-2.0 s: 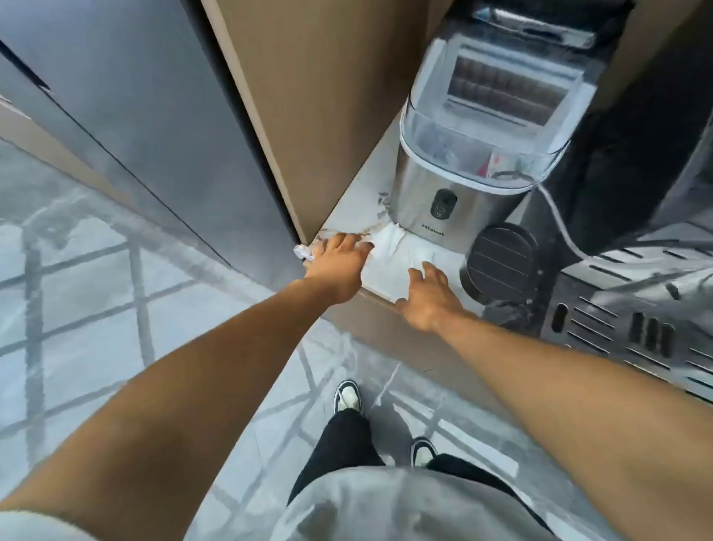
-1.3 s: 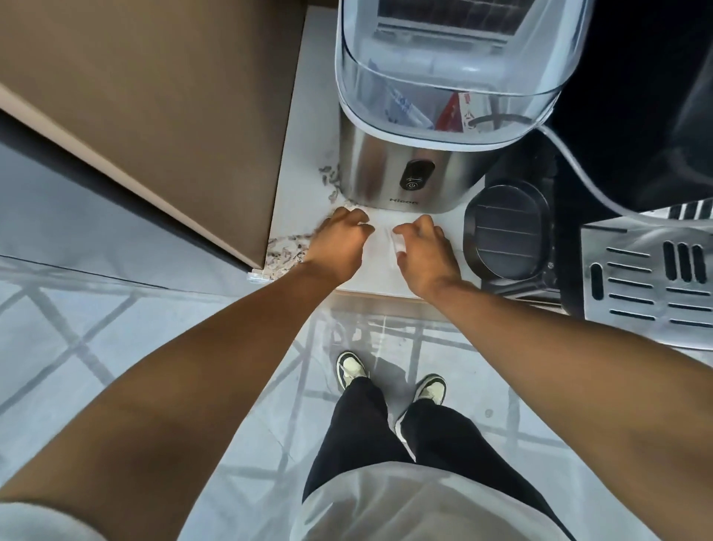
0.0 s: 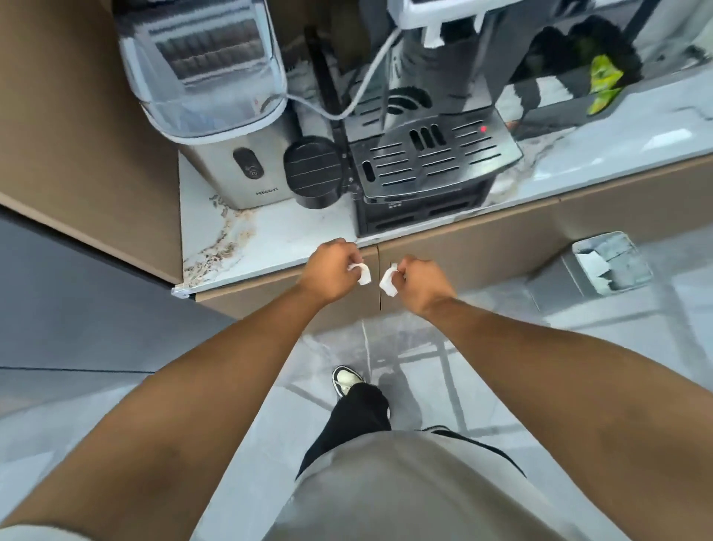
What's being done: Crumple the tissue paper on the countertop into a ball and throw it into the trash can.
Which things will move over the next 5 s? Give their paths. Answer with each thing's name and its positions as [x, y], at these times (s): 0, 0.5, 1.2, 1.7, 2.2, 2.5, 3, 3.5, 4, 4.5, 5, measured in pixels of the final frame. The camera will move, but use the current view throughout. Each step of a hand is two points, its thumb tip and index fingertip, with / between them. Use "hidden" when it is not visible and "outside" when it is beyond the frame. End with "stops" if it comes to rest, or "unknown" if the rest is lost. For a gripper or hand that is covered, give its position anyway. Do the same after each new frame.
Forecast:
small crumpled white tissue piece: [362, 273] [555, 305] outside outside [706, 217] [669, 236] [612, 260] hidden hidden hidden hidden
small crumpled white tissue piece: [388, 281] [592, 326] outside outside outside [705, 242] [631, 263] hidden hidden hidden hidden
left hand: [355, 270]/[360, 269] [544, 296]/[547, 297] [700, 273]/[699, 276] [707, 233]/[709, 234] [687, 224]/[686, 223] [649, 242]/[652, 240] [600, 265]/[599, 264] [600, 267]/[599, 264] [619, 252]/[617, 249] [698, 213]/[685, 214] outside
right hand: [397, 272]/[401, 277] [600, 318]/[603, 322] outside outside outside [690, 247]/[688, 250] [623, 264]/[620, 265] [617, 267]/[614, 266] [645, 249]/[641, 250] outside outside

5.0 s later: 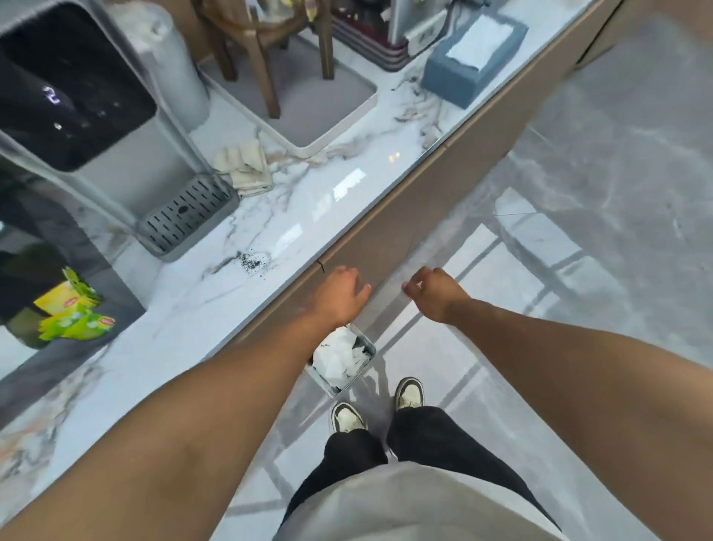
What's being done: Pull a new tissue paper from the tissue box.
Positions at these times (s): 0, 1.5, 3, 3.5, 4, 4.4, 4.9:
folded white tissue sheet: [479, 41] [479, 41] [457, 71] [389, 223] [319, 256] [238, 252] [222, 245]
left hand: [369, 284]/[355, 291] [485, 38]/[465, 43] [441, 94]/[443, 86] [381, 270]/[387, 256] [303, 294]/[308, 287] [210, 283]/[214, 278] [192, 259]/[195, 255]
right hand: [406, 281]/[415, 281] [535, 33]/[533, 38] [463, 51]/[465, 44] [381, 192]/[381, 179] [312, 220]/[314, 217] [251, 222]/[255, 222] [239, 217]/[247, 222]

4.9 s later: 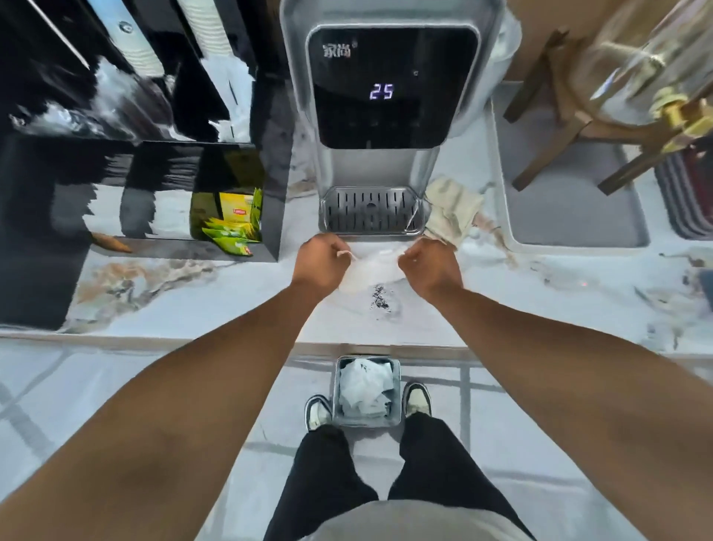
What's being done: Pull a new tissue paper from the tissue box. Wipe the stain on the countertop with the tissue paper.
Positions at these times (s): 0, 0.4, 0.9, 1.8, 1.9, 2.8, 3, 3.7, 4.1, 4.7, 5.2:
folded white tissue sheet: [373, 267] [362, 256] [360, 259] [357, 292] [368, 266] [392, 261] [378, 282] [362, 292] [355, 283] [330, 325] [349, 338]
left hand: [341, 257]/[347, 258] [322, 259]/[318, 244] [319, 271]/[311, 245] [313, 270]/[312, 243] stops
right hand: [407, 257]/[408, 263] [401, 257]/[412, 252] [375, 262]/[375, 253] [383, 281]/[373, 277] [390, 264]/[378, 259] [414, 272]/[403, 259] [403, 302]/[392, 282] [391, 292]/[377, 282] [385, 279]/[369, 272] [349, 304]/[331, 314] [355, 309]/[341, 321]

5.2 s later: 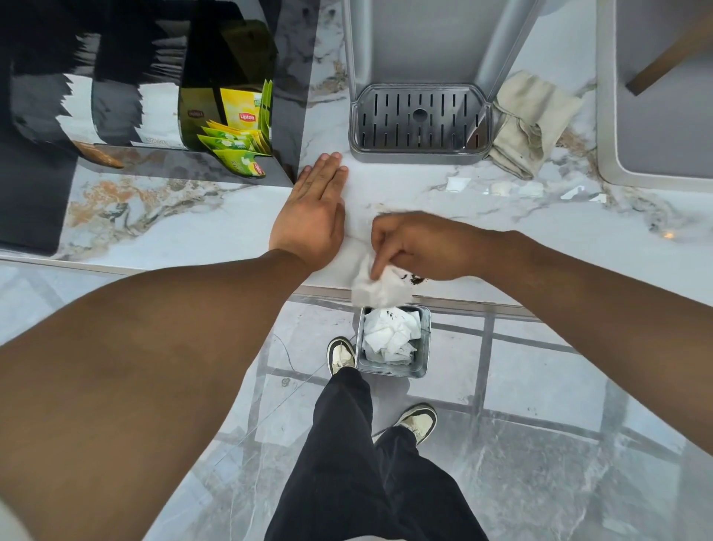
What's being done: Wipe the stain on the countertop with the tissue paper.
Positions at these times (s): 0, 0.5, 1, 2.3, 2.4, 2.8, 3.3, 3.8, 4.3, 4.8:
folded white tissue sheet: [381, 286] [396, 226] [398, 226] [386, 243] [385, 239] [381, 272] [384, 298] [384, 281] [443, 201] [426, 205]
left hand: [335, 200]/[338, 170] [344, 207]/[344, 175] [367, 201]/[338, 152] [352, 192]/[340, 152] stops
right hand: [391, 250]/[372, 263] [433, 218]/[406, 214] [435, 224]/[409, 216] [427, 234]/[402, 232] [422, 230]/[398, 230] [408, 250]/[390, 255] [399, 263]/[380, 283] [420, 284]/[402, 279] [477, 209]/[460, 197] [457, 226]/[436, 212]

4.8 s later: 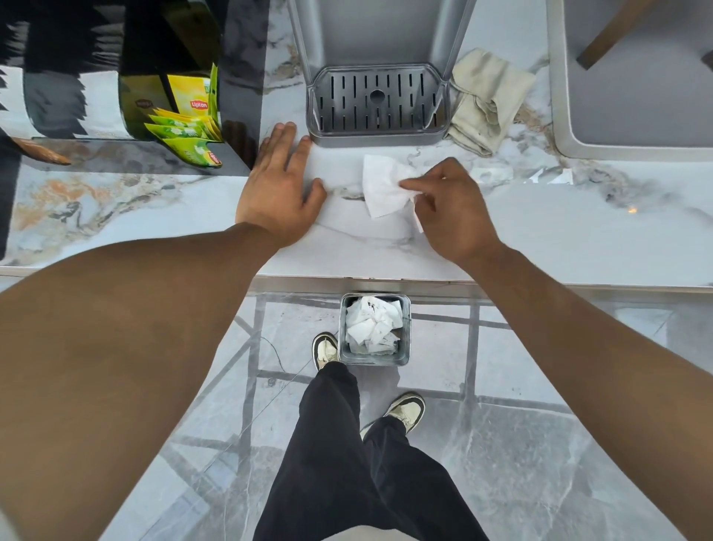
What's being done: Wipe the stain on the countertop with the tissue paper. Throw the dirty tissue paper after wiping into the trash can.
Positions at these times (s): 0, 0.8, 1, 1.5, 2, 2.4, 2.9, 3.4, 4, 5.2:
folded white tissue sheet: [389, 186] [365, 255] [439, 187] [435, 155] [361, 265] [339, 243] [334, 249] [349, 232] [344, 206] [387, 331]
left hand: [315, 178]/[301, 138] [316, 178]/[301, 136] [316, 178]/[302, 136] [316, 179]/[301, 138] [316, 179]/[301, 137] [316, 179]/[302, 138] [315, 179]/[301, 137] [316, 178]/[302, 138] [318, 181]/[311, 181] [333, 322]/[332, 327]
right hand: [421, 205]/[400, 193] [416, 241]/[396, 232] [467, 220]/[450, 201] [469, 175]/[457, 157] [407, 232]/[385, 233] [383, 239]/[358, 241] [378, 251]/[359, 240] [387, 240]/[370, 225] [370, 207]/[380, 176] [443, 304]/[434, 318]

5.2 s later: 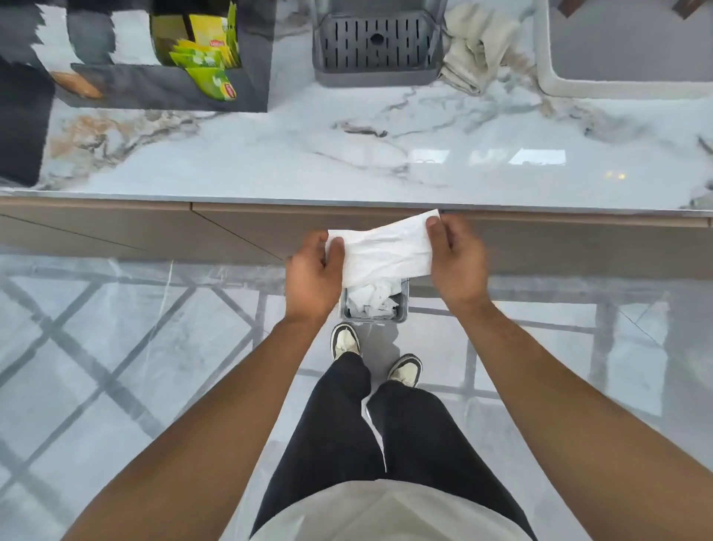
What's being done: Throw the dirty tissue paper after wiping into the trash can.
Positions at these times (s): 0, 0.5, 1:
folded white tissue sheet: [384, 250] [384, 310] [376, 304]
left hand: [335, 242]/[334, 248] [348, 295]/[350, 303] [347, 300]/[348, 302]
right hand: [435, 223]/[427, 238] [414, 299]/[417, 307] [404, 301]/[405, 299]

